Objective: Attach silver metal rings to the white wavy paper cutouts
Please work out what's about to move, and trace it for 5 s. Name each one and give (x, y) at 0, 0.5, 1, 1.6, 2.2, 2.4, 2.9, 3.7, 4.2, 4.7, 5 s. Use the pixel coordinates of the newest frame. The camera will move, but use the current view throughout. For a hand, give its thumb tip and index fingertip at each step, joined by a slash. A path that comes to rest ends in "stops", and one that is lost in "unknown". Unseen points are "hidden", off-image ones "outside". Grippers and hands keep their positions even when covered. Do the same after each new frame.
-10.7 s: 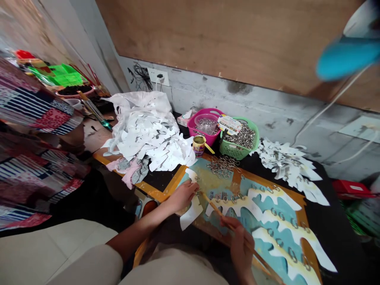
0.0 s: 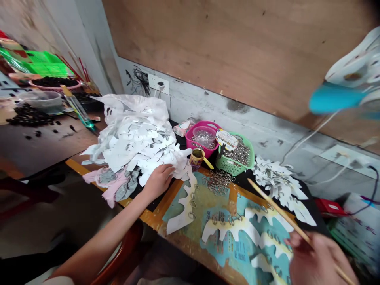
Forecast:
wooden-handled glue brush: (297, 228) (216, 150) (219, 146) (238, 167) (236, 168) (239, 175) (218, 207) (199, 220) (205, 250) (199, 249) (196, 256)
white wavy paper cutout: hidden hidden (164, 154) (177, 182) (174, 188) (173, 191) (169, 201) (173, 218) (170, 214) stops
left hand: (171, 175)/(176, 171) (178, 170)/(181, 167) (154, 146)/(156, 143) (165, 198)/(172, 196) unknown
right hand: (308, 232)/(300, 228) (205, 143)/(211, 154) (210, 140)/(213, 152) (239, 155)/(235, 165) (253, 168)/(244, 177) (256, 178)/(247, 183) (216, 199)/(211, 201) (191, 214)/(186, 214) (193, 236)/(185, 232) (193, 239)/(184, 232) (189, 245)/(179, 241)

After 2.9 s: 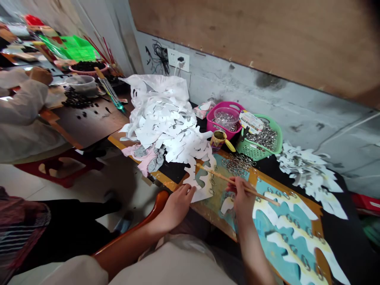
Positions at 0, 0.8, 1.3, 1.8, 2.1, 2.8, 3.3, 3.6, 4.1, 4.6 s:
wooden-handled glue brush: (239, 185) (221, 194) (226, 217) (221, 216) (218, 221) (226, 209) (232, 196) (230, 198) (234, 201) (226, 187)
white wavy paper cutout: (192, 176) (195, 190) (192, 187) stops
left hand: (188, 194)/(196, 190) (190, 188)/(192, 182) (191, 162)/(196, 159) (191, 176)/(195, 167) (187, 198)/(192, 179) (188, 200)/(189, 182) stops
right hand: (237, 178)/(231, 180) (213, 188)/(208, 188) (215, 205)/(208, 201) (215, 208)/(207, 202) (212, 212)/(203, 208) (217, 204)/(213, 203) (218, 193)/(216, 197) (220, 195)/(218, 200) (222, 196)/(218, 201) (217, 183)/(213, 185)

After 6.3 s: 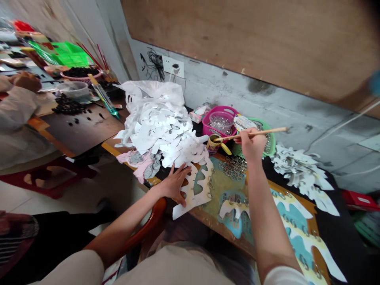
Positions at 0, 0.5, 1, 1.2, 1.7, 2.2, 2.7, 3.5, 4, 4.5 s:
wooden-handled glue brush: (251, 134) (236, 170) (225, 174) (224, 175) (225, 175) (224, 175) (224, 171) (226, 176) (226, 175) (226, 180)
right hand: (241, 132)/(238, 135) (229, 166)/(228, 169) (218, 173)/(217, 176) (217, 173)/(215, 175) (217, 173)/(216, 176) (217, 172)/(217, 177) (217, 171)/(216, 170) (218, 173)/(221, 173) (220, 173)/(223, 173) (218, 176)/(220, 177)

